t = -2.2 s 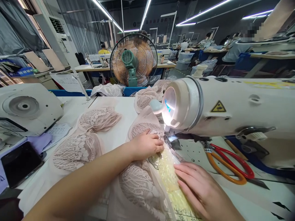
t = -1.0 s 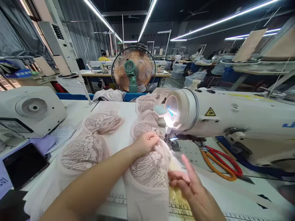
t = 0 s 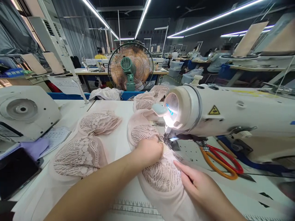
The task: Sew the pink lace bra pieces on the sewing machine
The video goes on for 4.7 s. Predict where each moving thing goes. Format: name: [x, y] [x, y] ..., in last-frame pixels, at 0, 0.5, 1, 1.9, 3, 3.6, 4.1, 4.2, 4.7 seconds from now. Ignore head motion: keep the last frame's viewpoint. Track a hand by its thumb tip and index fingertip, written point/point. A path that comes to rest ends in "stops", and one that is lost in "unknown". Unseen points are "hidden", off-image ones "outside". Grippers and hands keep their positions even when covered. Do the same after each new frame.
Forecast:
pink lace bra piece: [156, 165] [155, 161] [156, 152] [154, 143] [156, 140] [155, 135] [154, 127] [153, 126] [152, 128]
left hand: [159, 157]/[159, 149] [154, 149]/[158, 144] [166, 166]/[153, 145] [147, 137]/[145, 123] [163, 174]/[155, 148] [155, 156]/[153, 139] [149, 140]/[152, 129] [148, 137]/[152, 127] [168, 176]/[167, 161]
right hand: [184, 171]/[171, 162] [180, 164]/[169, 156] [181, 168]/[172, 163] [177, 164]/[167, 150] [181, 171]/[170, 158] [185, 175]/[170, 159] [183, 173]/[168, 158] [182, 173]/[168, 157] [180, 170]/[173, 168]

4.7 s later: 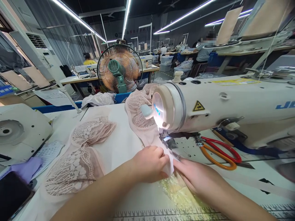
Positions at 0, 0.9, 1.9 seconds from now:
pink lace bra piece: [147, 130] [145, 127] [139, 116]
left hand: [167, 178]/[165, 162] [164, 168]/[160, 158] [157, 150]/[148, 144]
right hand: [178, 170]/[172, 168] [175, 164]/[165, 149] [177, 167]/[164, 151]

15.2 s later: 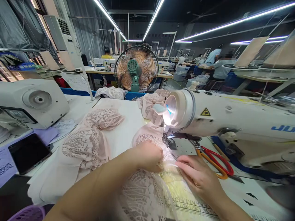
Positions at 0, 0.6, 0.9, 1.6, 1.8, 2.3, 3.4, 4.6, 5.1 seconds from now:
pink lace bra piece: [147, 172] [148, 170] [146, 165] [146, 161] [145, 161] [145, 161] [147, 159] [152, 162] [153, 161]
left hand: [161, 171]/[156, 164] [163, 175]/[165, 166] [162, 164]/[166, 158] [156, 147]/[160, 146] [153, 146]/[158, 141] [163, 168]/[163, 166] [154, 146]/[154, 143] [158, 157]/[159, 148] [158, 156]/[160, 148]
right hand: [179, 167]/[175, 165] [176, 164]/[172, 166] [171, 159]/[168, 158] [173, 156]/[167, 150] [173, 155]/[167, 150] [188, 166]/[182, 161] [165, 177]/[165, 183] [177, 179]/[166, 168] [178, 177]/[168, 165]

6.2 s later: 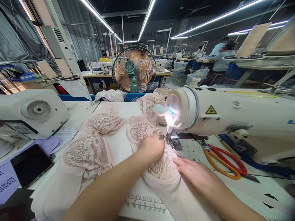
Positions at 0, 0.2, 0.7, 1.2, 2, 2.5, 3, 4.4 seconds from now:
pink lace bra piece: [157, 163] [156, 161] [159, 159] [160, 153] [160, 149] [159, 146] [157, 139] [156, 138]
left hand: [160, 150]/[161, 144] [157, 145]/[159, 142] [165, 187]/[157, 147] [159, 172]/[153, 141] [156, 165]/[152, 139] [155, 159]/[152, 135] [152, 149]/[151, 128] [173, 184]/[173, 167]
right hand: [184, 174]/[174, 170] [182, 169]/[172, 164] [185, 178]/[178, 171] [183, 172]/[181, 174] [179, 166]/[180, 171] [176, 162]/[177, 164] [168, 157]/[170, 159] unknown

